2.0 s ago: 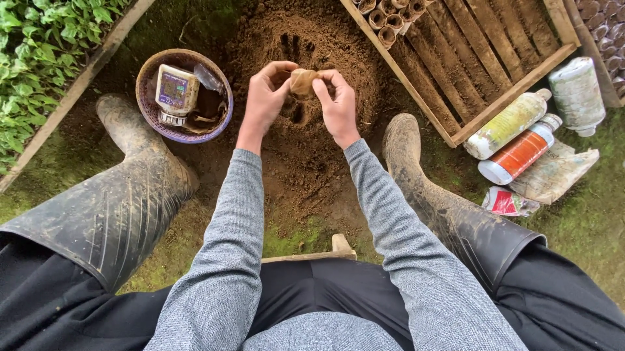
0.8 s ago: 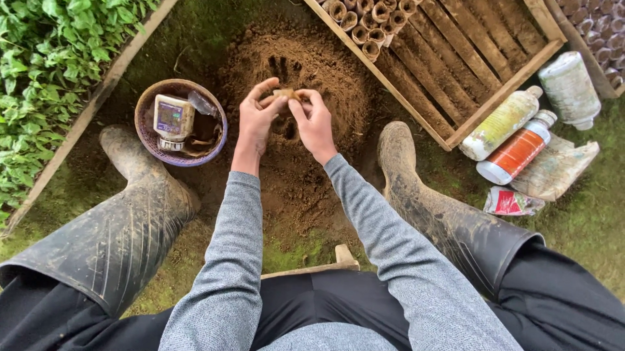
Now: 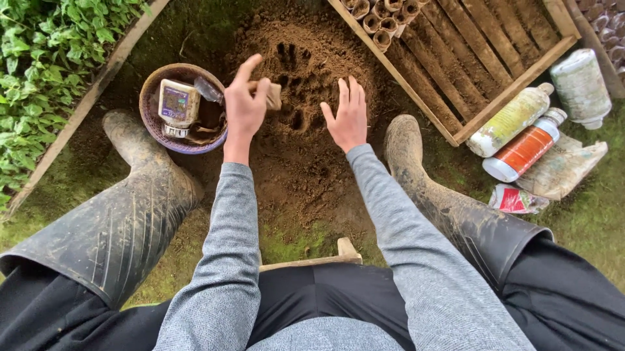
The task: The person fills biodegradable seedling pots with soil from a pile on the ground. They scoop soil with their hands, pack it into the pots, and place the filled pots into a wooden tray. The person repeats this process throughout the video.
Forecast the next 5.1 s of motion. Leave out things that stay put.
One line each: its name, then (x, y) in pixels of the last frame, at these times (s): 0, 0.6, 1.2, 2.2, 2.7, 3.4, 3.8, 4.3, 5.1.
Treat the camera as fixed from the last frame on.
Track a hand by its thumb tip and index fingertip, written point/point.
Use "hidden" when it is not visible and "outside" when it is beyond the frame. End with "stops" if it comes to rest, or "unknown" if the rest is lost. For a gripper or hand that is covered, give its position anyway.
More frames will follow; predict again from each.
small brown seedling pot: (270, 95) (294, 108) (290, 108) (280, 111) (280, 113) (278, 114) (281, 115) (275, 116) (271, 117)
left hand: (267, 80)/(259, 55) (305, 129)/(307, 127) (306, 130)/(303, 118) (286, 123)/(292, 123) (289, 123)/(297, 119) (288, 124)/(286, 134) (293, 124)/(291, 136) (287, 129)/(284, 144) (286, 132)/(285, 132)
right hand: (323, 102)/(341, 79) (306, 98)/(303, 87) (307, 107)/(283, 89) (295, 109)/(278, 92) (303, 113)/(276, 97) (296, 117)/(278, 94) (294, 116)/(275, 91) (292, 115)/(277, 100) (297, 115)/(288, 103)

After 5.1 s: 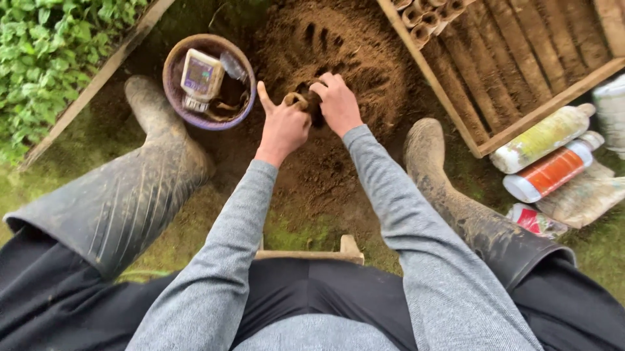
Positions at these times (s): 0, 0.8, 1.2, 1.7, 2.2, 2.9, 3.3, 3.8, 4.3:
small brown seedling pot: (295, 102) (297, 101) (294, 108) (303, 100) (302, 101) (300, 100) (319, 97) (324, 90) (305, 94)
left hand: (308, 119)/(306, 120) (310, 116)/(311, 115) (308, 125)/(308, 121) (314, 114)/(316, 110) (316, 113)/(316, 112) (304, 105)/(316, 97) (298, 85)/(327, 90) (308, 76)/(333, 83) (294, 77)/(309, 88)
right hand: (321, 103)/(313, 90) (319, 88)/(305, 61) (311, 98)/(302, 89) (319, 104)/(296, 85) (316, 101)/(304, 84) (320, 104)/(314, 90) (322, 102)/(319, 90) (317, 113)/(322, 89) (322, 90)/(312, 75)

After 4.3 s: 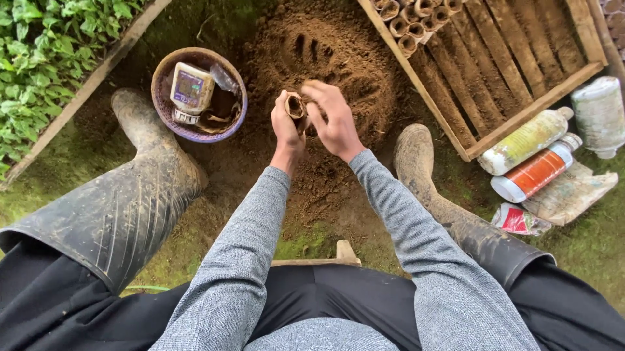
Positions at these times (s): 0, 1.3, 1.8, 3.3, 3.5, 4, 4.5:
small brown seedling pot: (295, 106) (304, 109) (294, 102) (301, 97) (302, 96) (299, 94) (292, 93)
left hand: (283, 91)/(299, 100) (308, 92)/(310, 105) (296, 82)/(299, 94) (289, 84)/(302, 86) (292, 84)/(306, 88) (286, 77)/(304, 80) (280, 75)/(299, 83)
right hand: (312, 105)/(302, 89) (312, 111)/(309, 108) (309, 102)/(285, 96) (298, 108)/(303, 100) (295, 108)/(298, 100) (298, 105)/(299, 83) (292, 110)/(286, 95)

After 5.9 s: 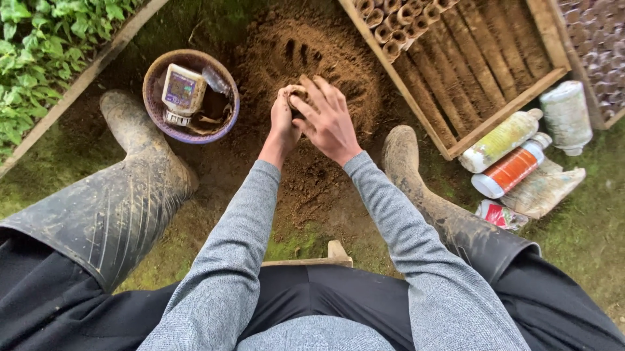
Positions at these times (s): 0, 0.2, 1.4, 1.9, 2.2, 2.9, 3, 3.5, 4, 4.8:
small brown seedling pot: (298, 102) (298, 106) (297, 113) (287, 104) (276, 95) (302, 90) (301, 91) (295, 105) (292, 101) (287, 97)
left hand: (292, 88)/(306, 91) (289, 89)/(305, 94) (295, 93)/(309, 105) (281, 87)/(293, 90) (267, 81)/(277, 86) (294, 76)/(309, 81) (294, 78)/(308, 84) (288, 92)/(302, 94) (280, 87)/(293, 93) (279, 86)/(290, 89)
right hand: (293, 120)/(292, 97) (291, 122)/(291, 100) (313, 111)/(297, 101) (308, 110)/(297, 88) (307, 111)/(304, 107) (303, 102)/(304, 81) (301, 104)/(303, 81) (294, 119)/(294, 96) (288, 118)/(283, 96) (294, 102)/(292, 88)

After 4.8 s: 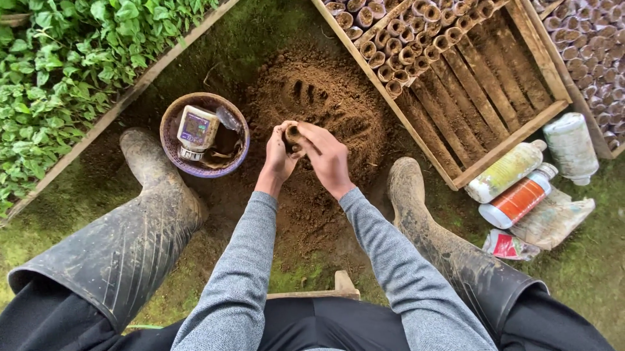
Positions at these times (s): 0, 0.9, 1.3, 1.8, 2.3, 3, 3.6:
small brown seedling pot: (293, 136) (293, 141) (292, 137) (288, 141) (291, 142) (292, 145) (331, 143)
left hand: (285, 124)/(295, 127) (287, 128)/(294, 132) (284, 126)/(296, 128) (283, 130)/(292, 133) (283, 129)/(296, 136) (286, 128)/(297, 141) (295, 136)/(307, 137)
right hand: (299, 142)/(297, 129) (294, 151)/(294, 126) (297, 149)/(299, 126) (296, 151)/(292, 128) (293, 153)/(289, 137) (291, 154)/(284, 131) (324, 149)/(322, 140)

